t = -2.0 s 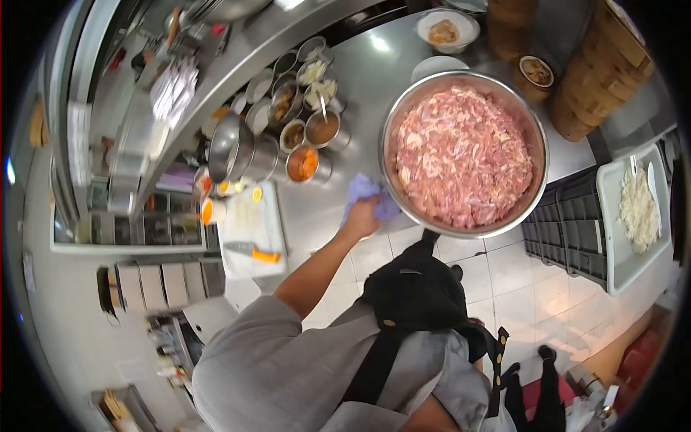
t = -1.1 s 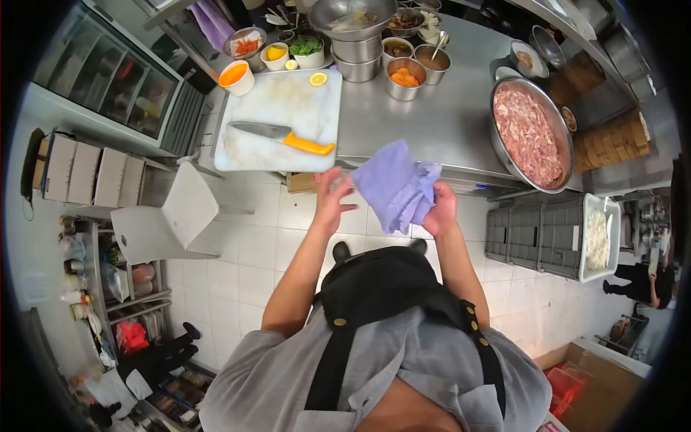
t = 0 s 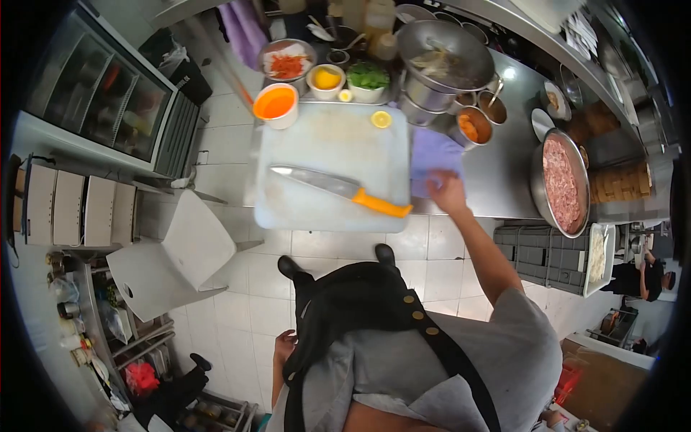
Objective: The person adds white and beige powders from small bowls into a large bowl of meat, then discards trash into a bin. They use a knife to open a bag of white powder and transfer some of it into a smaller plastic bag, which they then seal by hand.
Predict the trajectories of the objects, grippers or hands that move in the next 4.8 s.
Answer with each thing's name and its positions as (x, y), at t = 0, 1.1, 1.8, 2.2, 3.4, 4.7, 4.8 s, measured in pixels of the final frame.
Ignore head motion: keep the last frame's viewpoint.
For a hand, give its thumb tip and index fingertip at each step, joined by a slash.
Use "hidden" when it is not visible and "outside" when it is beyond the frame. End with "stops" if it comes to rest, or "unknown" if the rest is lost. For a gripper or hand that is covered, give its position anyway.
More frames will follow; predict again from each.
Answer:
purple cloth: (435, 157) (434, 173) stops
small steel bowl of white powder: hidden hidden (306, 11) (306, 11) (191, 59) (230, 272) (235, 276)
long metal spoon: hidden hidden (290, 10) (290, 10) (164, 49) (201, 272) (207, 281)
left hand: (293, 330)/(293, 323) (188, 254)/(191, 258) outside/(178, 1) outside (198, 36)/(200, 32) (225, 249)/(223, 241) (230, 253)/(227, 245)
right hand: (426, 188)/(425, 180) (200, 131)/(198, 132) (215, 53)/(219, 50) (270, 9)/(283, 8) (156, 40)/(158, 39) (173, 299)/(175, 293) (179, 304)/(182, 298)

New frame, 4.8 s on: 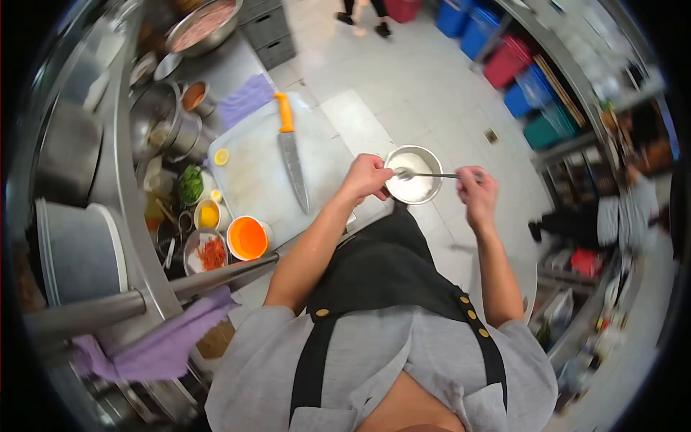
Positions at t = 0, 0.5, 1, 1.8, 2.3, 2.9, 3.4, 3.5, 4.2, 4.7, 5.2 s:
small steel bowl of white powder: (412, 175) (418, 108) (378, 71) (234, 80) (241, 90) (241, 90) (232, 86) (232, 82) (200, 42) (204, 44) (208, 44)
long metal spoon: (430, 175) (451, 90) (401, 36) (234, 44) (230, 45) (225, 47) (218, 48) (215, 38) (199, 5) outside (198, 0)
white plate: (167, 66) (167, 66) (167, 66) (167, 66) (161, 56) (158, 89) stops
left hand: (389, 168)/(385, 175) (408, 109)/(409, 116) (371, 63)/(373, 68) (225, 65)/(230, 65) (163, 50)/(161, 56) (162, 58)/(161, 60) (230, 57)/(233, 58) (227, 53)/(231, 54) (194, 13)/(198, 12) (196, 15)/(200, 14) (198, 15)/(203, 15)
right hand: (465, 169)/(460, 174) (470, 83)/(467, 86) (411, 24)/(411, 25) (241, 29)/(237, 29) (239, 31)/(232, 35) (228, 34)/(228, 36) (217, 34)/(214, 37) (212, 24)/(210, 26) outside outside outside

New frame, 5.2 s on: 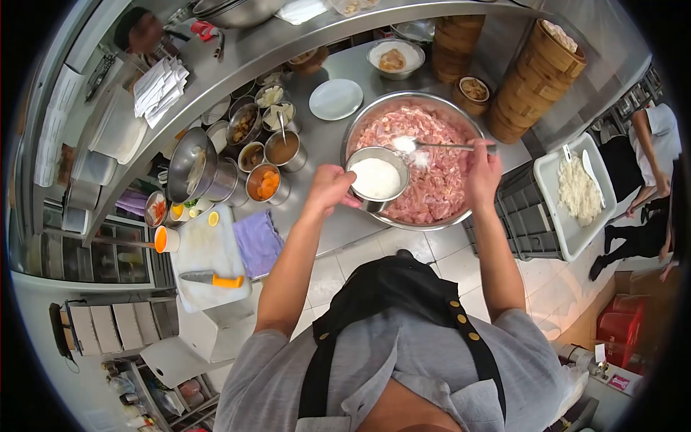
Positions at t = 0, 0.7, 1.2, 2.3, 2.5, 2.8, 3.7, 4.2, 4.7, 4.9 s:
small steel bowl of white powder: (377, 176) (390, 180) (406, 174) (400, 177) (406, 175) (403, 172) (400, 179) (398, 177) (398, 178) (389, 177)
long metal spoon: (443, 146) (434, 162) (439, 175) (456, 144) (432, 170) (442, 167) (478, 158) (443, 169) (423, 182) (430, 167)
left hand: (355, 171)/(353, 181) (370, 172)/(368, 182) (387, 168)/(386, 176) (381, 170)/(378, 178) (388, 166)/(386, 174) (386, 163)/(384, 170) (382, 170)/(380, 179) (380, 168)/(377, 178) (378, 170)/(376, 179) (369, 171)/(369, 180)
right hand: (479, 138)/(472, 139) (470, 155)/(464, 160) (467, 160)/(463, 167) (484, 140)/(477, 143) (453, 167)/(449, 169) (472, 157)/(467, 160) (504, 159)/(498, 159) (474, 157)/(470, 162) (446, 170)/(440, 176) (459, 157)/(455, 162)

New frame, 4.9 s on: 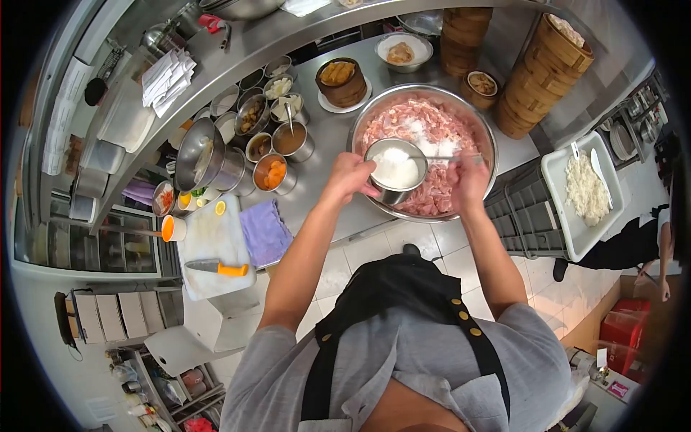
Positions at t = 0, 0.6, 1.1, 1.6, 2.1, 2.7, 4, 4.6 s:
small steel bowl of white powder: (394, 167) (399, 164) (387, 167) (369, 172) (308, 202) (321, 191) (327, 190) (327, 190)
long metal spoon: (434, 158) (436, 176) (429, 156) (446, 157) (483, 206) (337, 175) hidden hidden
white plate: (344, 102) (344, 102) (344, 102) (344, 102) (344, 102) (344, 102) (357, 95) (268, 310)
stacked bamboo steamers with yellow rolls: (341, 82) (341, 82) (341, 82) (341, 82) (341, 82) (341, 82) (342, 71) (232, 306)
left hand: (374, 160)/(374, 169) (378, 158)/(373, 169) (364, 162)/(361, 171) (344, 170)/(348, 177) (291, 208)/(296, 210) (309, 199)/(312, 202) (312, 75)/(319, 79) (210, 313)/(220, 301)
right hand: (464, 148)/(459, 153) (455, 164)/(450, 169) (455, 145)/(449, 150) (481, 151)/(473, 156) (501, 222)/(500, 216) (340, 173)/(330, 168) (369, 61)/(362, 55) (212, 267)/(227, 266)

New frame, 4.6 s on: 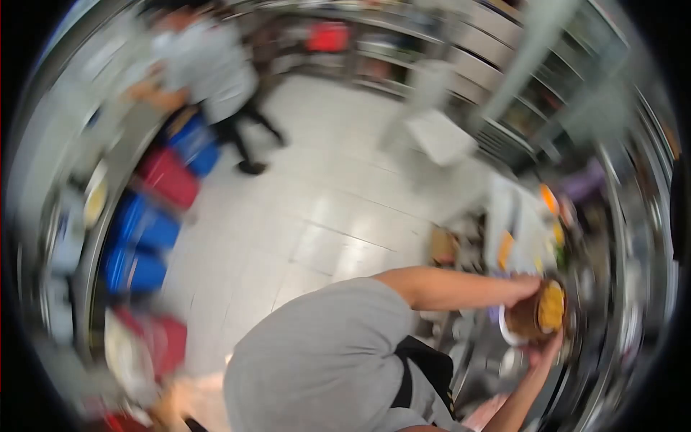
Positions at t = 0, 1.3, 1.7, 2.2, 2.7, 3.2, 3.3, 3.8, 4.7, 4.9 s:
small steel bowl of white powder: (510, 363) (510, 363) (510, 363) (510, 363) (510, 363) (515, 364) (531, 335) (526, 117) (598, 178) (609, 194)
long metal spoon: hidden hidden hidden hidden (518, 373) (518, 373) (536, 351) (530, 140) (606, 174) (597, 202)
white plate: (511, 326) (149, 90) (161, 68) (191, 37) hidden hidden hidden hidden hidden hidden
stacked bamboo steamers with yellow rolls: (538, 310) (145, 82) (158, 60) (187, 33) hidden hidden hidden hidden hidden hidden
left hand: (539, 273)/(527, 271) (139, 106)/(146, 105) (162, 76)/(169, 76) unknown
right hand: (564, 319)/(546, 308) (164, 83)/(164, 93) (180, 58)/(183, 65) unknown

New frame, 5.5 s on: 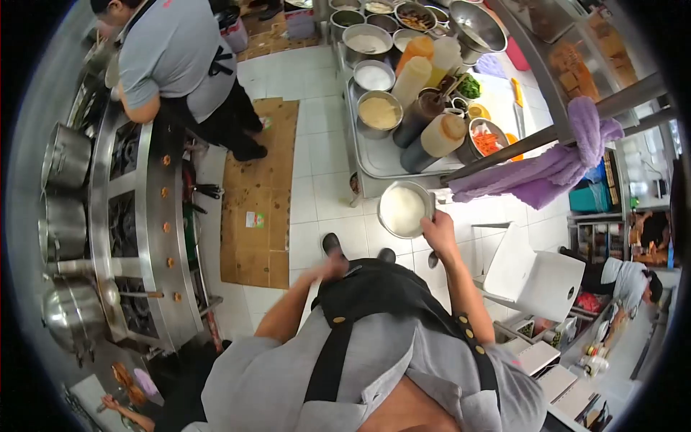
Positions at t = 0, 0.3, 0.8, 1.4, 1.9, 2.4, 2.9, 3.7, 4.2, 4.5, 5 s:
small steel bowl of white powder: (406, 210) (415, 208) (392, 152) (512, 186) hidden hidden hidden hidden hidden hidden hidden
long metal spoon: (433, 246) (432, 251) (397, 185) (550, 239) (603, 214) (603, 160) (596, 114) (538, 12) outside outside outside
small steel bowl of beige powder: (379, 114) (379, 114) (354, 96) (543, 248) (581, 211) (587, 159) (578, 119) (526, 18) outside outside outside
left hand: (333, 241)/(328, 228) (343, 141)/(343, 142) (339, 105)/(341, 106) (535, 236)/(530, 235) (577, 199)/(575, 198) (583, 151)/(582, 149) (573, 115)/(573, 115) (519, 16)/(520, 18) outside outside outside
right hand: (424, 216)/(425, 219) (429, 218)/(428, 222) (398, 162)/(398, 168) (533, 234)/(529, 234) (597, 220)/(599, 218) (599, 166)/(599, 165) (592, 113)/(592, 112) (540, 13)/(537, 14) outside outside outside

